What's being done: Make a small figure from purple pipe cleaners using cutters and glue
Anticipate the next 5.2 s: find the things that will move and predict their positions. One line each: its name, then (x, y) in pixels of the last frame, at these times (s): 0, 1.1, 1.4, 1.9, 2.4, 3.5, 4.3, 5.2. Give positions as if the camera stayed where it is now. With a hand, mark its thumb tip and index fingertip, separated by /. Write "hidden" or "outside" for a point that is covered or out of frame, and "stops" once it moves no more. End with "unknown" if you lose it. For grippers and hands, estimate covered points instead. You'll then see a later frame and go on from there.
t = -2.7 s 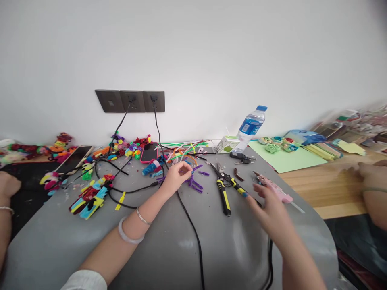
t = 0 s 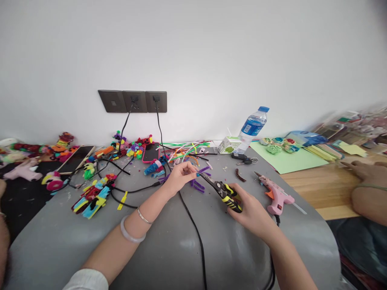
yellow and black pliers: (223, 191) (223, 193) (222, 193) (231, 197) (228, 195) (225, 197) stops
short purple pipe cleaner piece: (203, 170) (204, 169) (204, 169) (213, 164) (213, 164) (209, 166) (213, 165) (208, 167)
left hand: (201, 175)/(193, 174) (201, 175)/(193, 175) (201, 175)/(193, 175) (193, 168)/(193, 170) (191, 176)/(196, 176) (193, 182)/(197, 179) stops
right hand: (231, 206)/(226, 193) (228, 207)/(224, 197) (228, 207)/(224, 198) (230, 206)/(227, 204) (226, 206)/(226, 206) (224, 206)/(225, 206) (227, 208)/(227, 207) (227, 210)/(224, 208)

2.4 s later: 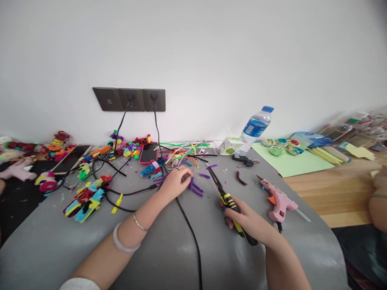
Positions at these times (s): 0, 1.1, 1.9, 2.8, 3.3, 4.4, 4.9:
short purple pipe cleaner piece: (212, 167) (207, 168) (212, 168) (207, 169) (206, 170) (203, 172) (202, 173)
left hand: (189, 178)/(194, 178) (191, 184)/(195, 181) (191, 185)/(195, 181) (191, 185)/(195, 181) (191, 184)/(196, 181) (193, 183)/(199, 169) (193, 178)/(195, 179)
right hand: (225, 211)/(225, 211) (223, 212)/(224, 211) (225, 213)/(226, 213) (226, 216)/(223, 213) (225, 216)/(221, 211) (229, 218)/(223, 215) (228, 218)/(222, 214)

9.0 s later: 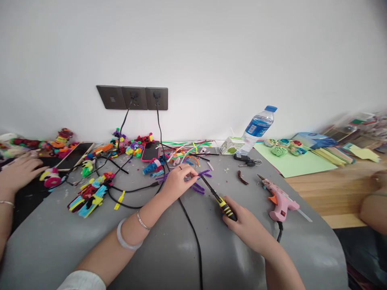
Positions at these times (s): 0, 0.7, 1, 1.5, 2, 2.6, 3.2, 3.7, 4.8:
yellow and black pliers: (223, 205) (223, 205) (223, 205) (223, 205) (223, 205) (224, 206) (237, 201) (240, 200) (230, 183)
short purple pipe cleaner piece: (204, 172) (204, 171) (204, 171) (204, 172) (203, 172) (201, 169) (202, 183) stops
long purple pipe cleaner: (164, 176) (164, 176) (164, 176) (164, 176) (164, 176) (164, 176) (164, 176) (180, 172) (175, 169)
left hand: (195, 176)/(196, 178) (195, 175)/(196, 178) (195, 175)/(196, 178) (196, 175)/(196, 178) (195, 175)/(196, 177) (192, 172)/(193, 175) (193, 180)/(198, 181) (180, 173)/(182, 171) (178, 158)/(177, 161)
right hand: (227, 217)/(218, 208) (226, 217)/(221, 212) (226, 217)/(223, 212) (226, 217)/(222, 211) (225, 216)/(220, 208) (226, 219)/(221, 210) (232, 211)/(229, 206) (233, 207)/(229, 201) (224, 189)/(238, 183)

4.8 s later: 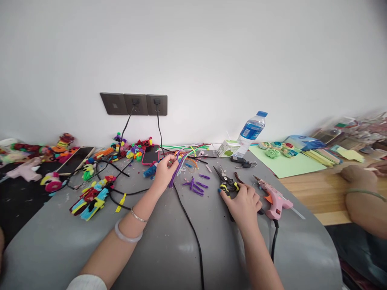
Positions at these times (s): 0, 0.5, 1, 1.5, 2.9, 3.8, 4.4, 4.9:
long purple pipe cleaner: (175, 171) (177, 167) (195, 173) (211, 180) (216, 179) (224, 192) (221, 184) (219, 184)
short purple pipe cleaner piece: (192, 184) (192, 184) (192, 184) (192, 184) (192, 184) (192, 181) (197, 176) (200, 178)
left hand: (178, 161)/(177, 164) (175, 152)/(174, 157) (199, 172)/(196, 172) (199, 173)/(193, 174) (183, 168)/(182, 152) (192, 184)/(198, 176) (194, 178)/(196, 168) (198, 182)/(200, 174)
right hand: (223, 190)/(236, 185) (225, 189)/(234, 181) (214, 192)/(212, 181) (205, 183)/(204, 177) (224, 179)/(217, 181) (225, 178)/(224, 191) (214, 180)/(213, 180) (208, 181)/(208, 183)

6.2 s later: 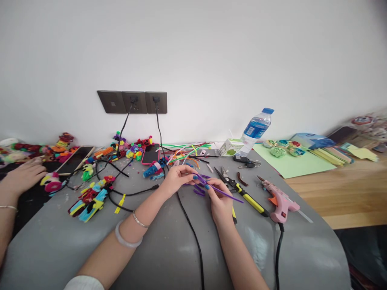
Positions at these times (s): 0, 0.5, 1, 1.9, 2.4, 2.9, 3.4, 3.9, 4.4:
short purple pipe cleaner piece: (200, 179) (202, 179) (202, 181) (203, 183) (203, 184) (204, 185) (203, 185) (200, 185) (200, 188)
left hand: (199, 176)/(197, 175) (200, 179)/(198, 175) (200, 180)/(197, 177) (200, 181)/(199, 180) (201, 185)/(201, 180) (200, 182)/(198, 182) (199, 181)/(198, 182) (201, 181)/(196, 182) (201, 184)/(197, 184)
right hand: (207, 185)/(208, 184) (209, 184)/(209, 184) (208, 184)/(208, 187) (208, 183)/(207, 188) (208, 184)/(207, 189) (210, 184)/(208, 189) (211, 184)/(207, 188) (207, 188)/(207, 190) (207, 194)/(206, 197)

